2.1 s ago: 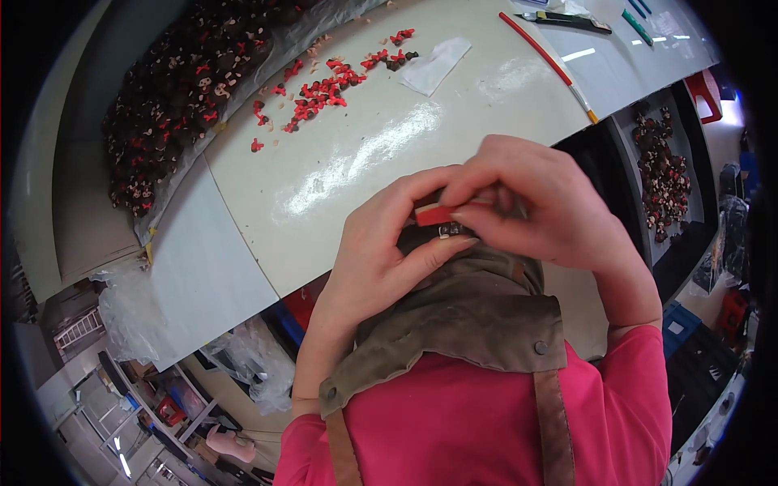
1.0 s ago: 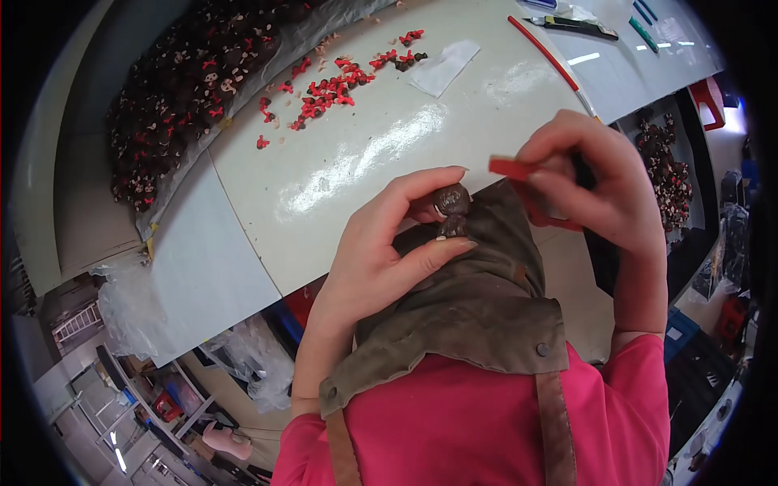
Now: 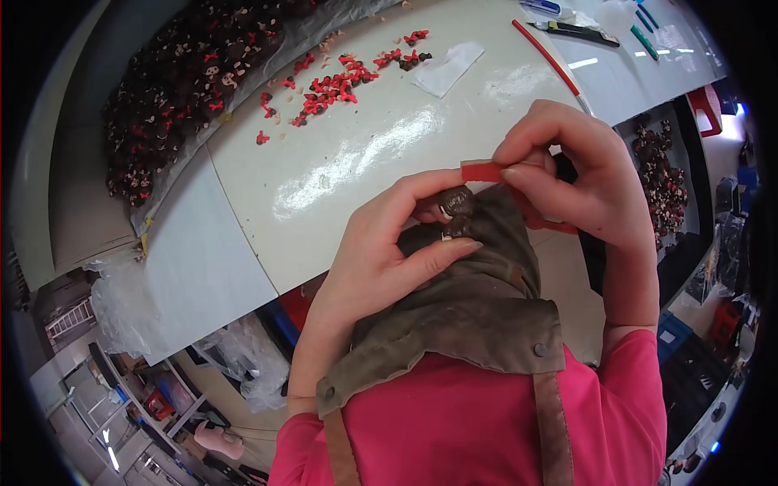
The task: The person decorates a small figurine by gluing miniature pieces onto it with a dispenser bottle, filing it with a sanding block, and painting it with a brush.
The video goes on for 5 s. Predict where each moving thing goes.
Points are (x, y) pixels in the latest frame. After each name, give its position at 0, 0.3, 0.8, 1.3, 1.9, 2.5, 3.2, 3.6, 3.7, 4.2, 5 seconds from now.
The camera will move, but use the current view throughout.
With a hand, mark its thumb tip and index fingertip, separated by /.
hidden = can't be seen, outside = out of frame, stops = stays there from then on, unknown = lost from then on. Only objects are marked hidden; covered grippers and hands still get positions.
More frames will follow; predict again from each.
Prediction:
small brown figurine: (457, 210) (455, 211) (444, 207) (448, 213) (439, 222) (447, 206) (442, 206) (444, 206) (444, 206) (447, 223) (447, 204)
red sanding block: (484, 171) (463, 218) (495, 185) (477, 188) (473, 206) (484, 208) (489, 200) (484, 204) (476, 209) (463, 211) (495, 197)
left hand: (463, 250)/(450, 179) (464, 253)/(454, 179) (458, 248)/(446, 174) (461, 245)/(443, 165) stops
right hand: (510, 179)/(504, 161) (497, 206)/(490, 192) (515, 198)/(506, 169) (484, 203)/(474, 172) (480, 201)/(471, 186) (500, 205)/(490, 190) (502, 196)/(495, 185) (495, 200)/(487, 188) (494, 203)/(483, 191) (481, 204)/(475, 193) (509, 188)/(507, 178)

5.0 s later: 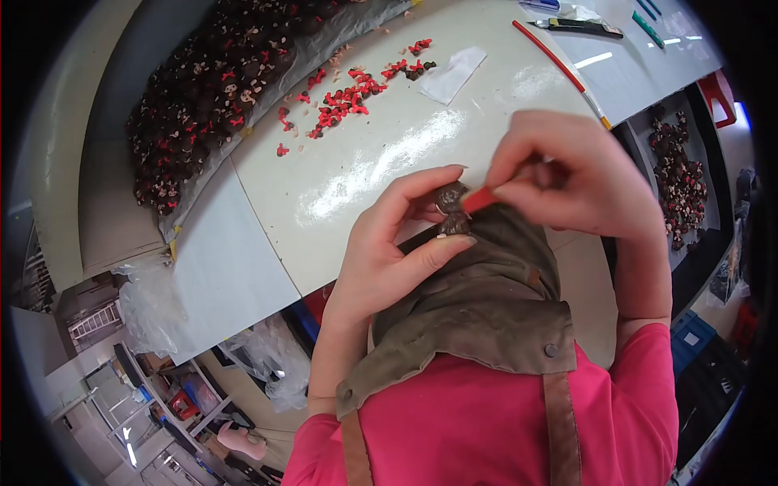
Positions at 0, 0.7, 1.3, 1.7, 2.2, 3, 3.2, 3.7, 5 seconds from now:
small brown figurine: (452, 208) (479, 259) (467, 173) (448, 168) (455, 172) (454, 175) (450, 175) (453, 177) (448, 173)
red sanding block: (479, 199) (537, 139) (638, 39) (630, 29) stops
red-handled paintbrush: (565, 72) (565, 72) (565, 72) (557, 67) (580, 78) (572, 106) (560, 114) (573, 96) (545, 120)
left hand: (466, 244)/(449, 171) (484, 306)/(487, 214) (485, 219)/(468, 146) (463, 199)/(441, 138) (474, 203)/(447, 142) (468, 210)/(449, 145) stops
right hand: (509, 190)/(505, 180) (570, 150)/(564, 130) (662, 46)/(663, 44) (579, 83)/(573, 57) (561, 83)/(544, 65) (527, 131)/(523, 113) (523, 132)/(515, 115) (539, 119)/(532, 102) (520, 145)/(510, 130)

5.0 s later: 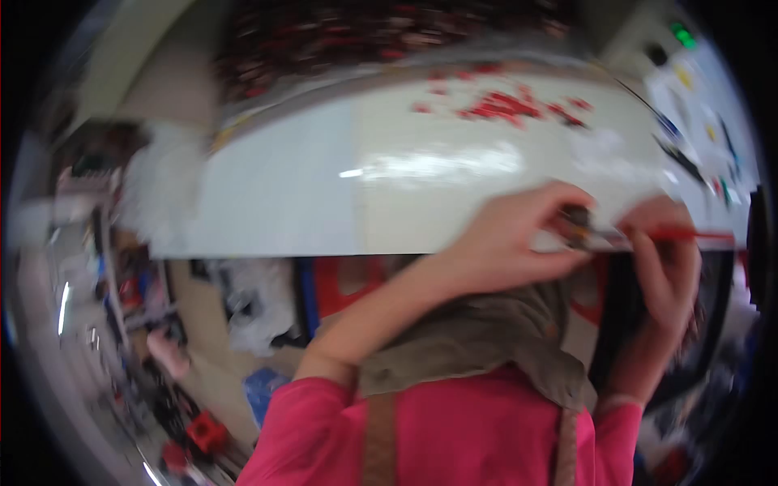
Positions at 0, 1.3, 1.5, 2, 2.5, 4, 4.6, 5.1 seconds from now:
red-handled paintbrush: (663, 234) (664, 252) (664, 238) (652, 260) (667, 233) (702, 254) (706, 259) (695, 252)
right hand: (635, 238)/(639, 226) (650, 224)/(651, 222) (654, 215)/(653, 212) (646, 221)/(645, 224) (656, 219)/(658, 218) (644, 221)/(650, 215) (650, 227)/(653, 220) (662, 225)/(664, 223)

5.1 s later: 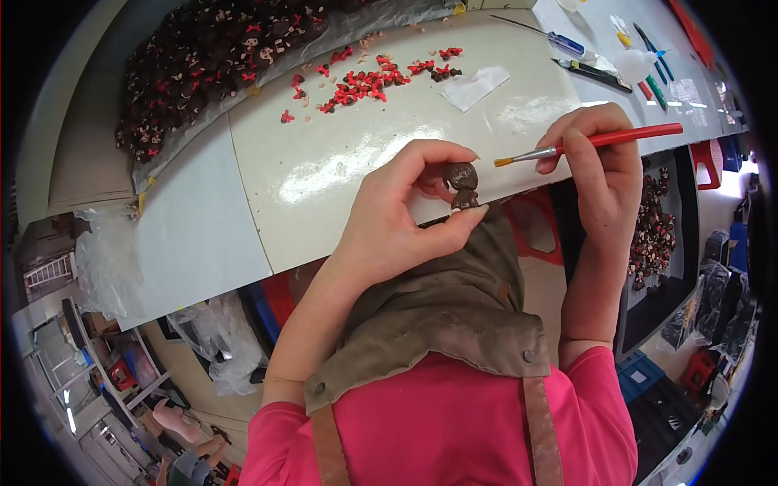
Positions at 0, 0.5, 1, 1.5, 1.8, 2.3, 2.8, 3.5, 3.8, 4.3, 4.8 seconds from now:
red-handled paintbrush: (590, 142) (581, 143) (581, 146) (581, 154) (564, 174) (588, 148) (704, 100) (657, 34) (654, 30) (653, 28) hidden
right hand: (562, 137)/(566, 134) (560, 135)/(562, 133) (558, 139)/(559, 137) (546, 152)/(555, 143) (503, 183)/(521, 166) (542, 152)/(552, 142) (704, 88)/(695, 74) (657, 26)/(655, 26) (650, 22)/(647, 23) (650, 20)/(645, 19) unknown

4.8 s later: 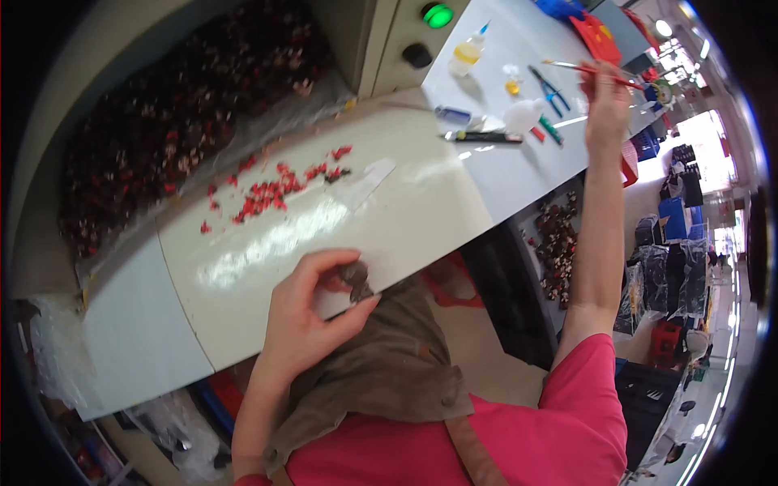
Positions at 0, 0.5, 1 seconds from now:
red-handled paintbrush: (594, 73) (416, 250) (436, 232)
right hand: (604, 68)/(595, 61) (422, 242)/(421, 227) (437, 224)/(438, 211)

